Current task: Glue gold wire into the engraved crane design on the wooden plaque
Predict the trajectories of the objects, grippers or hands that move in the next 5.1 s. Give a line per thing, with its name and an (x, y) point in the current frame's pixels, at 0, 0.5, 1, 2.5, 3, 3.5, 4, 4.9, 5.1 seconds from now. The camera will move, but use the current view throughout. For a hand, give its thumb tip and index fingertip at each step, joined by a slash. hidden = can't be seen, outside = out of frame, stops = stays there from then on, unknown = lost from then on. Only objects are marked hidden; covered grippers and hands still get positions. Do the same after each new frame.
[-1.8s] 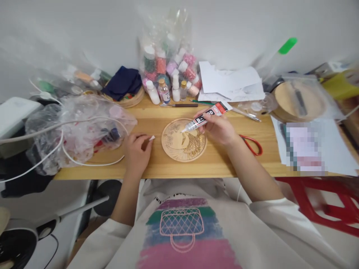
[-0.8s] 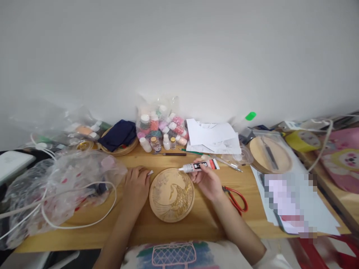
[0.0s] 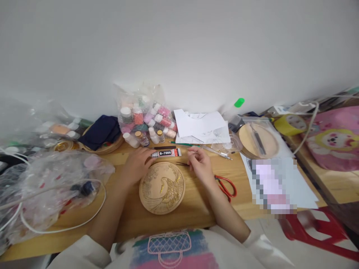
thin gold wire: hidden hidden hidden (166, 191) (167, 193) (167, 192) (168, 196) (175, 189) (175, 187)
left hand: (155, 157)/(157, 153) (146, 170)/(147, 163) (134, 187)/(138, 181) (159, 192)/(160, 195) (153, 194)/(156, 196) (154, 194)/(157, 197) (163, 199)/(163, 201) (137, 202)/(143, 186) (137, 210)/(143, 196)
right hand: (189, 151)/(189, 150) (204, 152)/(203, 151) (208, 158)/(205, 156) (173, 190)/(173, 190) (172, 194)/(174, 196) (173, 194)/(175, 195) (173, 194)/(175, 195) (180, 190)/(177, 193) (182, 189)/(179, 192)

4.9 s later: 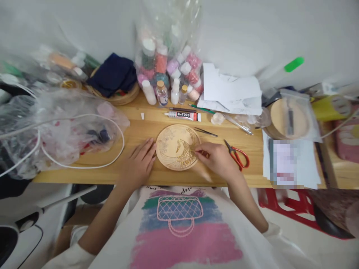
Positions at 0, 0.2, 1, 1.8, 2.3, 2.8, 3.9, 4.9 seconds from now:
round engraved wooden plaque: (178, 147) (178, 147) (181, 141) stops
thin gold wire: (192, 151) (192, 149) (198, 157) (199, 160) (199, 160) (198, 159) (197, 158) (198, 153)
left hand: (153, 156)/(159, 143) (153, 162)/(160, 152) (189, 159)/(188, 154) (196, 159)/(196, 161) (195, 158)/(195, 160) (194, 160)/(194, 162) (192, 158)/(192, 161) (175, 153)/(181, 135)
right hand: (197, 152)/(194, 155) (200, 152)/(195, 154) (201, 158)/(198, 159) (203, 163)/(201, 164) (203, 162)/(201, 164) (202, 161)/(200, 162) (203, 160)/(201, 162) (202, 155)/(200, 157)

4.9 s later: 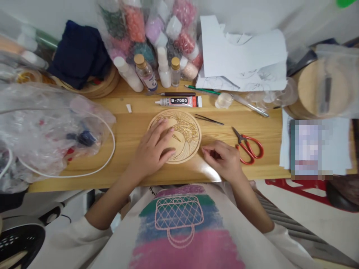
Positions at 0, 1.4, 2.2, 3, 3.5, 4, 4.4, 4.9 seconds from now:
round engraved wooden plaque: (174, 136) (174, 135) (175, 146) stops
thin gold wire: (200, 148) (194, 156) (200, 139) (189, 132) (185, 126) (187, 127) (185, 128) (184, 128)
left hand: (173, 150)/(177, 129) (191, 154)/(187, 161) (161, 178)/(159, 157) (176, 119)/(176, 122) (176, 116)/(178, 117) (178, 139)/(179, 120) (180, 144)/(179, 123) (178, 142)/(178, 127)
right hand: (205, 150)/(202, 153) (200, 160)/(196, 161) (206, 142)/(204, 144) (196, 130)/(197, 134) (194, 129)/(191, 130) (195, 127)/(192, 128) (193, 129)/(191, 130) (191, 130)/(188, 128)

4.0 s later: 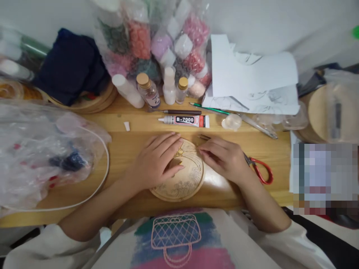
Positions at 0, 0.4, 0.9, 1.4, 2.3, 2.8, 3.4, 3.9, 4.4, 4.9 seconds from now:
thin gold wire: (192, 150) (190, 151) (188, 151) (188, 151) (189, 150) (191, 149) (190, 150) (189, 150) (197, 152) (204, 158)
left hand: (182, 165)/(183, 142) (184, 169)/(184, 145) (182, 167)/(182, 149) (182, 167)/(182, 149) (181, 168)/(184, 152) (180, 168)/(184, 153) (180, 166)/(184, 149) (179, 162)/(184, 150) (199, 157)/(198, 155) (201, 159)/(201, 158)
right hand: (202, 151)/(198, 151) (199, 153)/(196, 154) (197, 154)/(193, 151) (197, 155)/(192, 150) (198, 152)/(194, 150) (200, 151)/(199, 151) (198, 151)/(199, 152) (197, 151)/(198, 151) (197, 153)/(198, 151) (209, 161)/(206, 161)

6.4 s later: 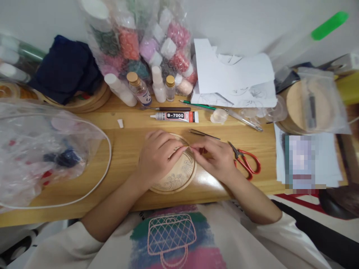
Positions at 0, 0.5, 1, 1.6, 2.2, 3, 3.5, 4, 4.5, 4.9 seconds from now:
left hand: (186, 145)/(181, 148) (185, 144)/(180, 148) (183, 143)/(180, 146) (181, 144)/(181, 147) (184, 146)/(185, 147) (170, 136)/(171, 135) (171, 136)/(175, 136) (172, 137)/(176, 136) (173, 137)/(177, 136) (175, 151)/(179, 142)

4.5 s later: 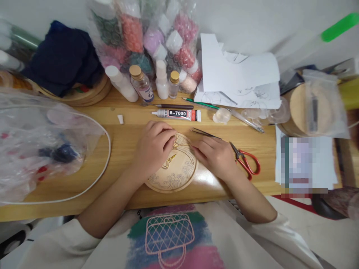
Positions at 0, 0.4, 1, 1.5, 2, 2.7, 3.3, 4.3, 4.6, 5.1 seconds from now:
left hand: (174, 135)/(178, 134) (177, 150)/(181, 140) (180, 159)/(182, 146) (179, 157)/(181, 146) (179, 157)/(181, 146) (178, 158)/(181, 146) (178, 158)/(182, 146) (186, 150)/(186, 147) (184, 149)/(185, 150) (181, 150)/(182, 153)
right hand: (191, 147)/(192, 150) (191, 146)/(193, 151) (192, 146)/(193, 149) (192, 147)/(192, 150) (191, 146)/(192, 151) (192, 145)/(190, 146) (191, 146)/(186, 145) (190, 146)/(186, 146) (189, 148)/(186, 149) (189, 151)/(187, 152)

